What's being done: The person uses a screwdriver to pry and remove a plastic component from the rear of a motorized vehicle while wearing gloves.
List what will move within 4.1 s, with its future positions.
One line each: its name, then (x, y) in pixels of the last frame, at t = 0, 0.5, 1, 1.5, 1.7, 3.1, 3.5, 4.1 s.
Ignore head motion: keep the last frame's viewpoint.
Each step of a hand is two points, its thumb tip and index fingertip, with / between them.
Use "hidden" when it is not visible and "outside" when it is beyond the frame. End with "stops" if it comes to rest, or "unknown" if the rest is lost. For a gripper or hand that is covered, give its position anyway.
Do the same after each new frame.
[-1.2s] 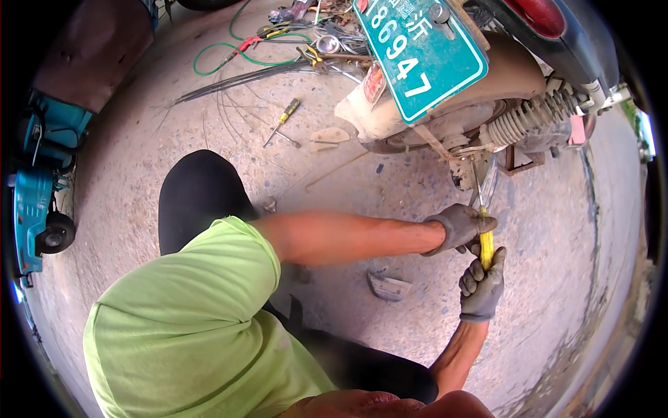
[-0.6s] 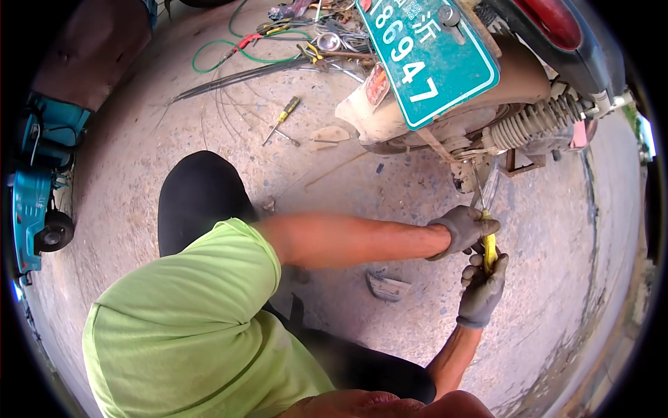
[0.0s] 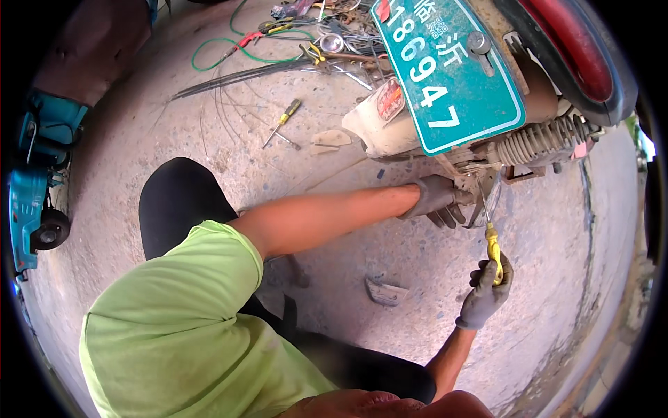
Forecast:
large yellow-handled screwdriver: (490, 228) (489, 232) (483, 233) (482, 229) (472, 228) (496, 225) (494, 224) (490, 226)
right hand: (494, 261)/(498, 252) (487, 264)/(498, 256) (479, 265)/(495, 257) (493, 259)/(480, 256) (479, 257)/(464, 253) (497, 254)/(511, 241) (495, 252)/(495, 252) (491, 248)/(497, 246)

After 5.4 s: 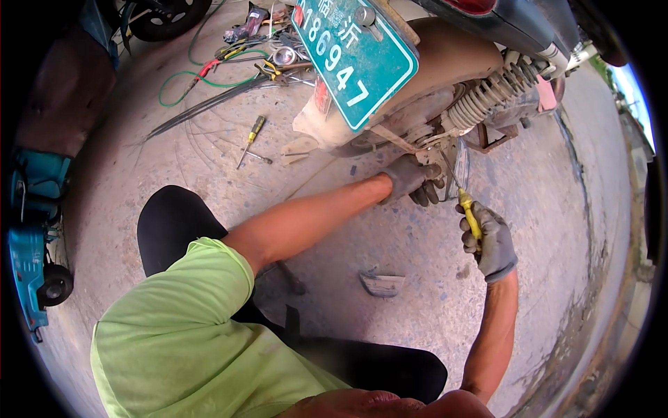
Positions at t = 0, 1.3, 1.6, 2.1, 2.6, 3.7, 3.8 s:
right hand: (474, 208)/(467, 207) (461, 218)/(460, 210) (469, 211)/(477, 199) (474, 215)/(481, 200) (471, 212)/(478, 197) (476, 203)/(468, 209) (475, 205)/(468, 210)

